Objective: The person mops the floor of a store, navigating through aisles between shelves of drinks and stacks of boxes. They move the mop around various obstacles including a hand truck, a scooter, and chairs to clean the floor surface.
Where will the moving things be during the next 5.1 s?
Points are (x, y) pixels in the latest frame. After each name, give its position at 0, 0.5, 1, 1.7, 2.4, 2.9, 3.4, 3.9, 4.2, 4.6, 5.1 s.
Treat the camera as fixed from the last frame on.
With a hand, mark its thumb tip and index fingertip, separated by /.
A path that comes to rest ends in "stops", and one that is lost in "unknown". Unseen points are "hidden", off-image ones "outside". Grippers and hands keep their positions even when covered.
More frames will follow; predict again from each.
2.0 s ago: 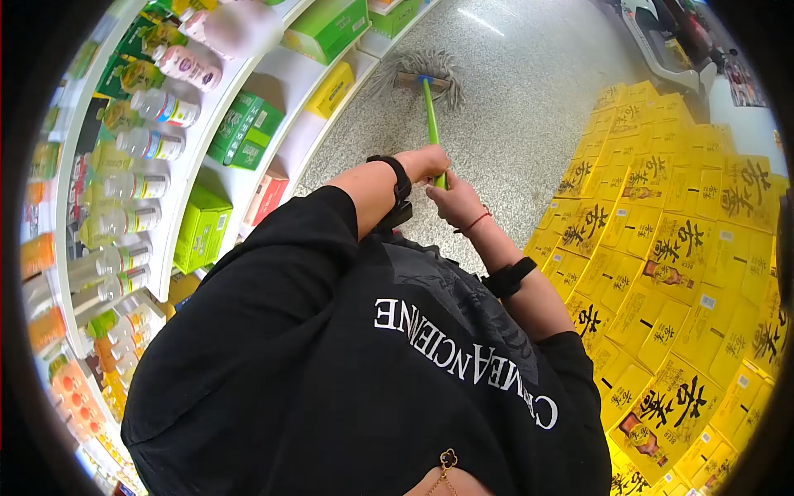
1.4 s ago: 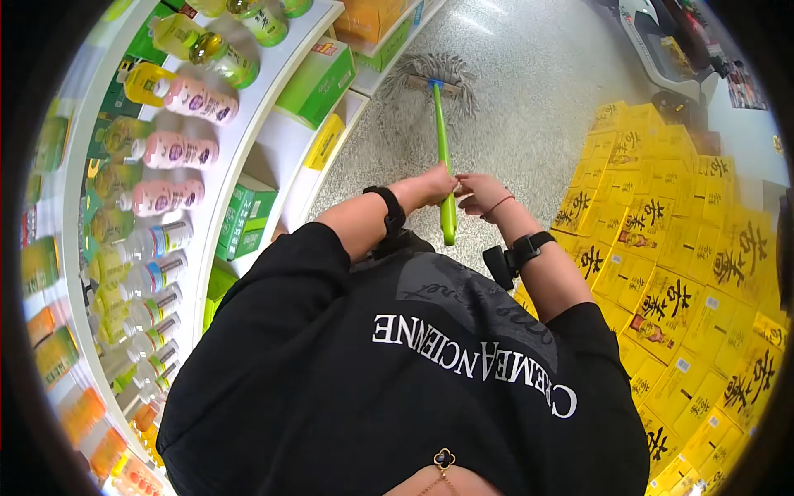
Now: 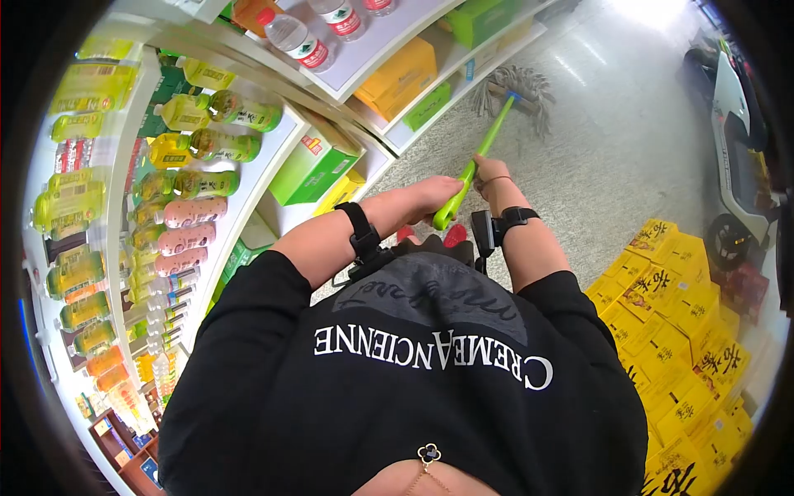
string mop with green handle: (502, 117) (540, 61) (583, 22) (651, 20) (659, 12) (667, 0) (685, 4) hidden hidden hidden hidden
left hand: (463, 183)/(465, 195) (521, 119)/(519, 131) (573, 48)/(573, 59) (652, 42)/(653, 51) (662, 31)/(661, 38) (668, 13)/(667, 18) (689, 17)/(688, 21) (703, 25)/(703, 28) (702, 22)/(702, 26) (698, 17)/(699, 22) unknown
right hand: (475, 153)/(473, 165) (520, 100)/(519, 110) (571, 50)/(565, 54) (642, 40)/(635, 41) (656, 29)/(650, 30) (666, 16)/(663, 20) (681, 15)/(678, 16) (696, 22)/(694, 24) (696, 19)/(693, 20) (694, 14)/(691, 14) unknown

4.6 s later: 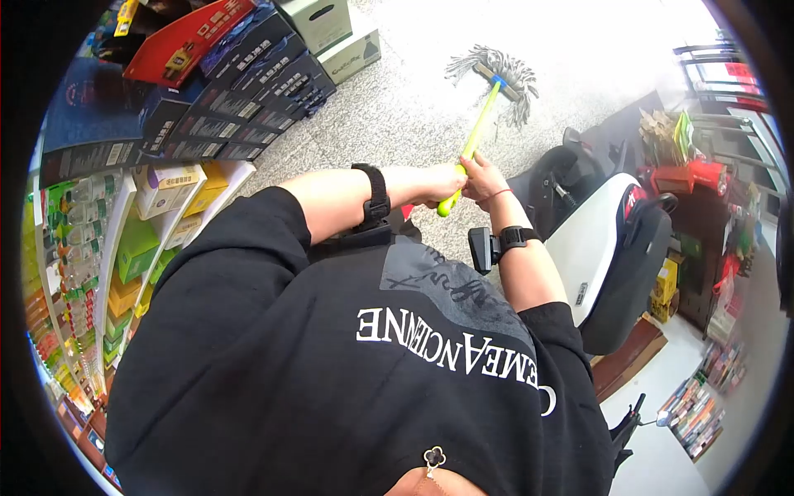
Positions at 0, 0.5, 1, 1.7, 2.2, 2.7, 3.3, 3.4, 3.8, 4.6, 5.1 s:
string mop with green handle: (490, 100) (546, 73) (590, 48) outside outside outside outside outside outside outside hidden
left hand: (462, 177)/(460, 188) (545, 130)/(541, 140) (587, 82)/(586, 91) (563, 9)/(566, 21) outside outside outside outside outside outside outside
right hand: (459, 160)/(458, 156) (531, 118)/(529, 113) (571, 76)/(568, 78) (547, 10)/(545, 12) outside outside outside outside outside outside outside

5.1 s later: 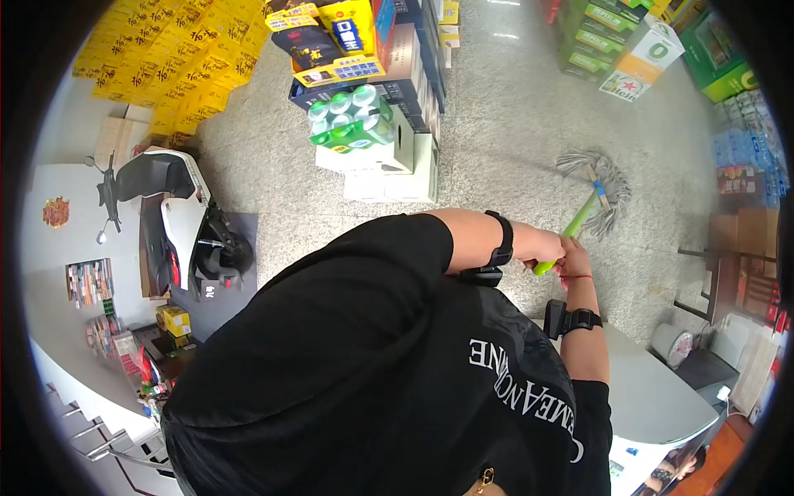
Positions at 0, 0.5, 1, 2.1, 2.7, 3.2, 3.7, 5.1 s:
string mop with green handle: (591, 201) (638, 178) (682, 143) (737, 146) (740, 113) (744, 105) (750, 103) hidden
left hand: (561, 257)/(558, 264) (622, 235)/(621, 240) (677, 189)/(675, 197) (735, 179)/(733, 182) (748, 141)/(746, 146) (755, 134)/(752, 138) (758, 127)/(757, 131) unknown
right hand: (562, 237)/(558, 238) (624, 212)/(618, 211) (673, 172)/(669, 174) (728, 169)/(725, 169) (737, 134)/(735, 135) (745, 126)/(741, 126) (750, 121)/(749, 121) (726, 56)/(724, 57)

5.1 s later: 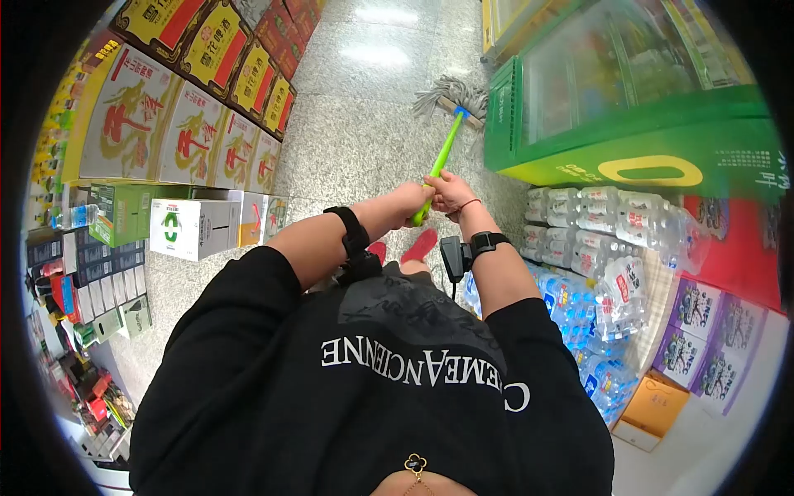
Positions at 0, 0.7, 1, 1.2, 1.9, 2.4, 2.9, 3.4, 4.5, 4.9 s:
string mop with green handle: (454, 129) (486, 39) (491, 22) (489, 11) outside outside outside outside outside outside
left hand: (432, 190)/(433, 201) (466, 76)/(468, 88) (478, 59)/(480, 70) (482, 48)/(486, 58) outside outside outside outside outside outside
right hand: (426, 180)/(430, 177) (456, 69)/(459, 76) (469, 50)/(468, 56) (475, 36)/(474, 42) outside outside outside outside outside outside

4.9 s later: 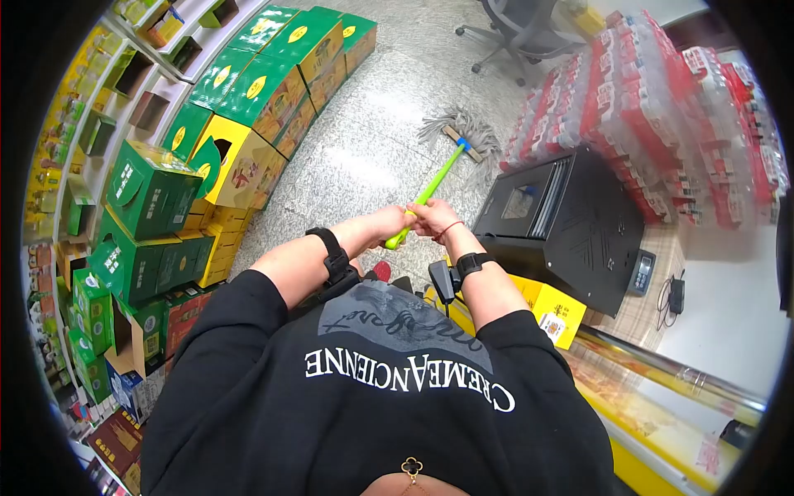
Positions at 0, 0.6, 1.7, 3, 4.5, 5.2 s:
string mop with green handle: (452, 159) (414, 39) outside outside outside outside
left hand: (414, 219)/(414, 230) (388, 80)/(391, 90) outside outside outside outside
right hand: (408, 205)/(413, 210) (383, 74)/(387, 83) outside outside outside outside

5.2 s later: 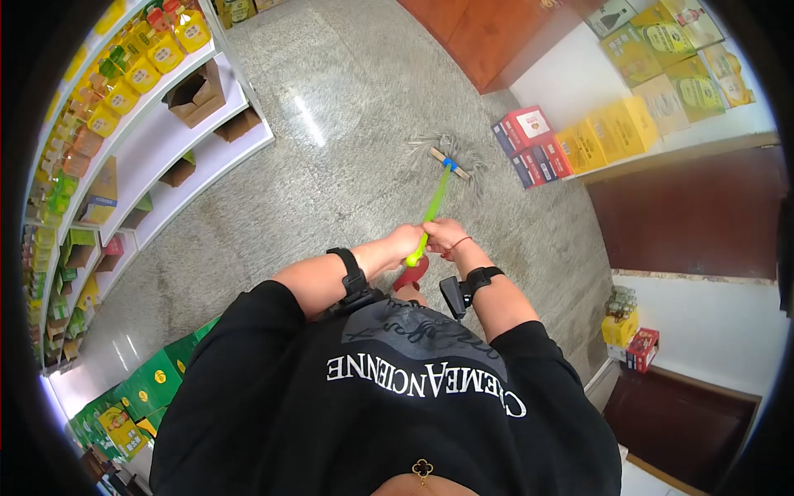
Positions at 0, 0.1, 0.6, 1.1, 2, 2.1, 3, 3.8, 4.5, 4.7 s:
string mop with green handle: (443, 180) (444, 157) (464, 91) (471, 61) (444, 3) outside outside outside outside outside
left hand: (423, 230)/(429, 241) (427, 207)/(433, 218) (459, 131)/(463, 142) (489, 94)/(491, 104) (470, 40)/(472, 47) (465, 38)/(466, 44) outside outside outside outside
right hand: (421, 226)/(419, 230) (423, 206)/(421, 210) (454, 130)/(453, 137) (490, 94)/(484, 100) (489, 21)/(487, 18) (485, 16)/(482, 14) outside outside outside outside

